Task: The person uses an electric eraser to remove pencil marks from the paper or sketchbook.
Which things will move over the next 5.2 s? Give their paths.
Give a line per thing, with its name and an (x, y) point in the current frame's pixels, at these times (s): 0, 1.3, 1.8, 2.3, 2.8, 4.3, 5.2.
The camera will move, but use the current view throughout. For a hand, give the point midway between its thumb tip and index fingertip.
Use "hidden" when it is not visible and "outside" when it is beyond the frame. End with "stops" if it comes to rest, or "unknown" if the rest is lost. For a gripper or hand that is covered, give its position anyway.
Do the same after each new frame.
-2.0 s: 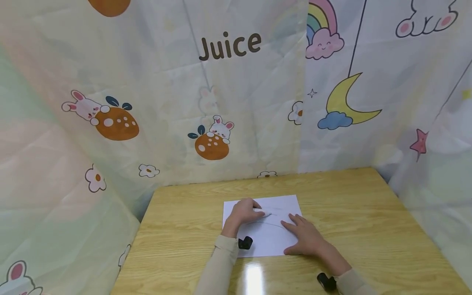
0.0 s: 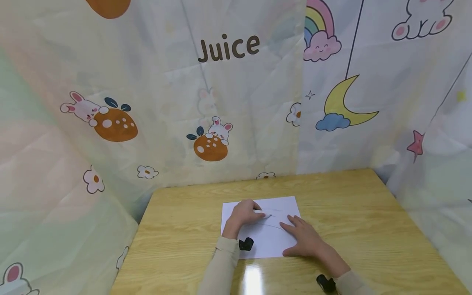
white electric eraser: (261, 212) (260, 213) (262, 213) (264, 213) (263, 214) (261, 215) (228, 229)
left hand: (265, 216) (265, 216) (266, 216) (267, 216) (268, 217) (265, 217) (233, 230)

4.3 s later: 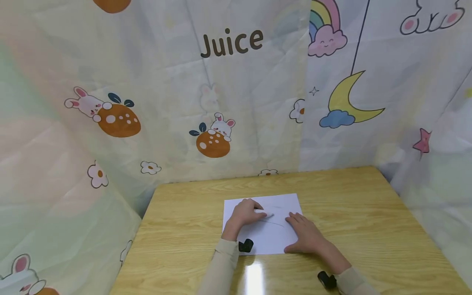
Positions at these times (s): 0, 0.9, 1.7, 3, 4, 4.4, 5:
white electric eraser: (263, 211) (230, 225) (233, 223) (235, 223) (234, 223) (236, 223) (238, 222)
left hand: (267, 214) (235, 227) (239, 225) stops

